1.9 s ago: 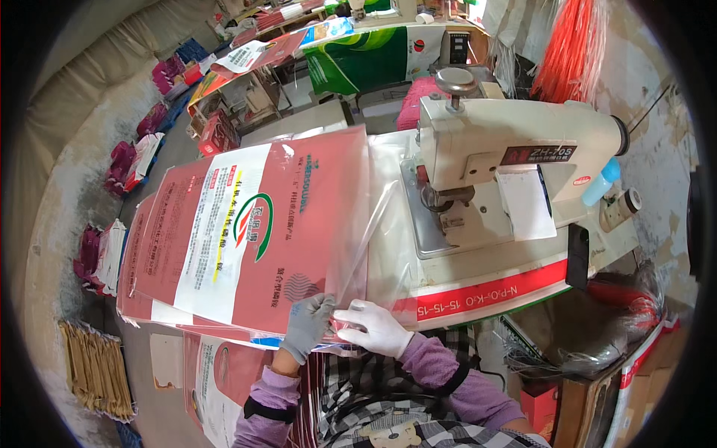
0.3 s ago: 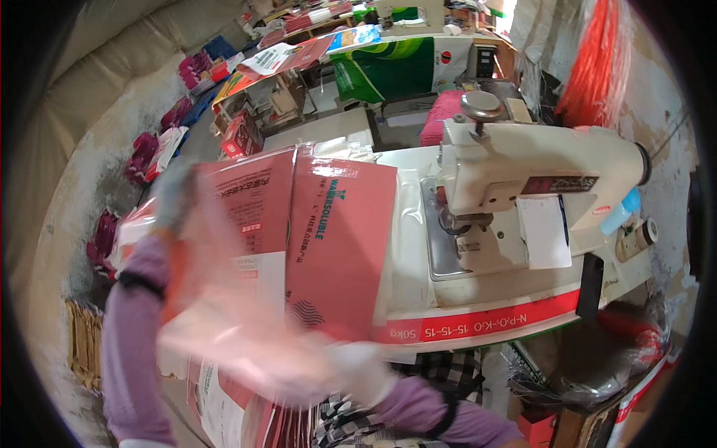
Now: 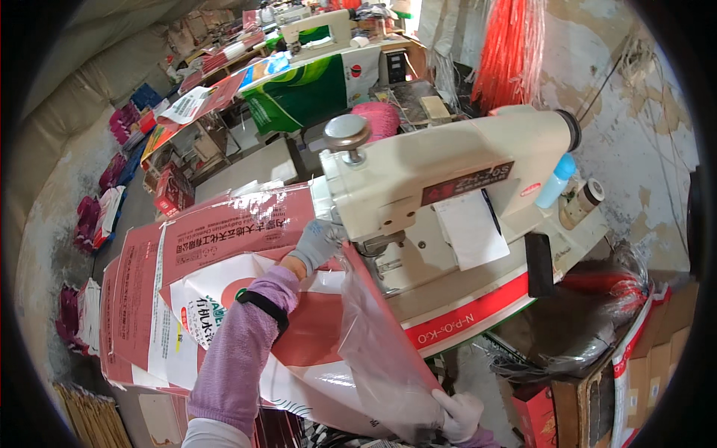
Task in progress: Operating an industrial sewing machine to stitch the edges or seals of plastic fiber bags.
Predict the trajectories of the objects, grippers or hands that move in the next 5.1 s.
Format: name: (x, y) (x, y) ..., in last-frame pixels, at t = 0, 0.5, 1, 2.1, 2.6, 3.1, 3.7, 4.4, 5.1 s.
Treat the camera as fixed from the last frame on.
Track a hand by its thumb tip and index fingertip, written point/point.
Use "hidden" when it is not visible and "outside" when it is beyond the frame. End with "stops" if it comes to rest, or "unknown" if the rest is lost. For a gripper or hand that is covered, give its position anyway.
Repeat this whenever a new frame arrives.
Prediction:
red and white plastic bag with clear liner: (297, 330) (286, 277) (271, 291) (277, 280) (266, 299) (263, 284) (248, 300) (218, 323) (240, 335)
left hand: (339, 238)/(345, 235) (351, 293)/(350, 282) (343, 406)/(347, 409) (354, 372)/(345, 366) (381, 410)/(371, 409) (343, 352)/(360, 340) (93, 338)/(76, 313) (357, 303)/(372, 283) (381, 429)/(390, 414)
right hand: (437, 395)/(438, 380) (400, 373)/(396, 352) (353, 349)/(348, 338) (374, 306)/(375, 306) (370, 344)/(382, 304) (358, 300)/(367, 263) (348, 364)/(347, 348) (333, 405)/(336, 402) (389, 392)/(387, 390)

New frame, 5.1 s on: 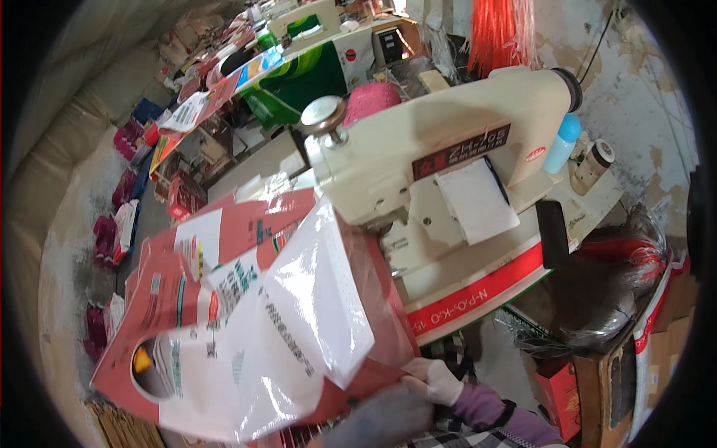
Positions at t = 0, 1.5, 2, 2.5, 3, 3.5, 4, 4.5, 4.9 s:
red and white plastic bag with clear liner: (252, 330) (249, 446) (210, 431) stops
red and white plastic bag with clear liner: hidden (228, 302) (228, 302) (235, 294) (234, 293) (235, 296) (233, 330) (241, 324) (248, 337)
left hand: (400, 415)/(409, 400) outside (336, 380)/(316, 366) (338, 333)/(336, 326) (281, 345)/(283, 342) (307, 352)/(309, 363) outside/(256, 438) (253, 439)/(249, 438) outside
right hand: (408, 377)/(406, 374) (288, 405)/(283, 391) (338, 424)/(341, 420) (353, 328)/(361, 322) (356, 333)/(370, 319) (318, 381)/(310, 368) (292, 344)/(297, 336) (357, 295)/(343, 287) (350, 267)/(353, 261)

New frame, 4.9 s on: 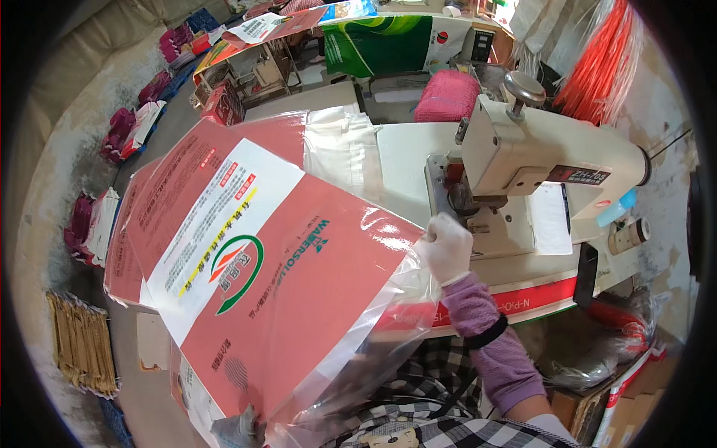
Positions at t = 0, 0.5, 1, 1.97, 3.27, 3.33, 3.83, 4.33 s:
red and white plastic bag with clear liner: (258, 274) (266, 243) (358, 284) (293, 230) (318, 219) (318, 225) (320, 201) (307, 187)
left hand: (254, 420)/(250, 412) (252, 127)/(263, 116) (410, 209)/(413, 200) (412, 354)/(417, 350) (435, 380)/(430, 381) (428, 379)/(423, 381) (405, 271)/(467, 192) (156, 239)/(152, 180)
right hand: (418, 233)/(424, 227) (408, 335)/(403, 316) (471, 384)/(467, 370) (440, 294)/(416, 284) (428, 283)/(440, 248) (414, 316)/(429, 276) (437, 262)/(451, 231) (448, 286)/(443, 276)

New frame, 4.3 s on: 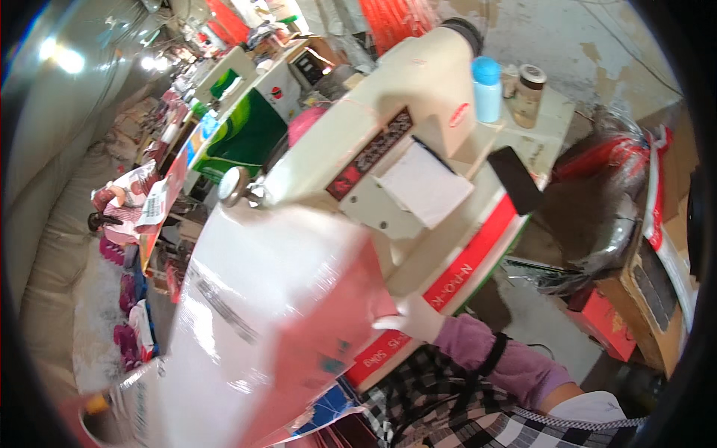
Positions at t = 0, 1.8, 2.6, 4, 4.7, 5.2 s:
red and white plastic bag with clear liner: (235, 330) outside outside stops
left hand: (170, 420)/(147, 398) outside (246, 430)/(247, 427) (321, 381)/(312, 380) (261, 388)/(263, 381) (294, 377)/(296, 381)
right hand: (376, 322)/(374, 313) (360, 410)/(355, 402) (300, 356)/(294, 349) (318, 340)/(333, 346) (308, 355)/(317, 344) (286, 361)/(295, 362)

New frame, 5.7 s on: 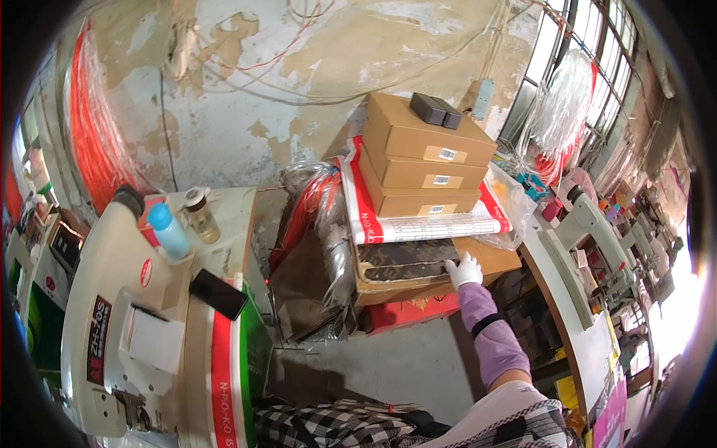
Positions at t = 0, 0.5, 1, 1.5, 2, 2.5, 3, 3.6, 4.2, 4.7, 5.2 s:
dark plywood board with lettering: (406, 258) (386, 264) (397, 292) outside hidden hidden hidden hidden hidden hidden hidden
left hand: outside (330, 271)/(326, 272) (325, 377)/(325, 374) unknown
right hand: (449, 260)/(463, 254) (425, 261)/(435, 258) (424, 323)/(418, 313) (252, 381)/(224, 369) unknown

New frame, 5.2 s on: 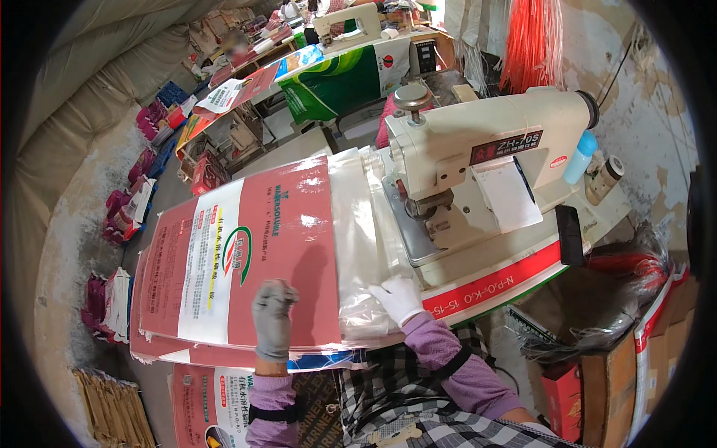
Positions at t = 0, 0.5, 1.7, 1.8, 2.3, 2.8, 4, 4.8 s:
red and white plastic bag with clear liner: (241, 255) (243, 255) (243, 297) (252, 296) (250, 305) (198, 341) (315, 238) (303, 261)
left hand: (282, 288)/(287, 288) (293, 285)/(297, 279) (271, 421)/(265, 412) (269, 423)/(265, 414) (254, 417)/(245, 420) (106, 335)/(101, 328) (352, 313)/(369, 285) (441, 343)/(441, 336)
right hand: (365, 288)/(375, 294) (382, 285)/(389, 284) (336, 258)/(336, 252) (345, 252)/(352, 239) (367, 252)/(359, 248) (263, 402)/(253, 385) (427, 299)/(424, 281) (391, 347)/(400, 320)

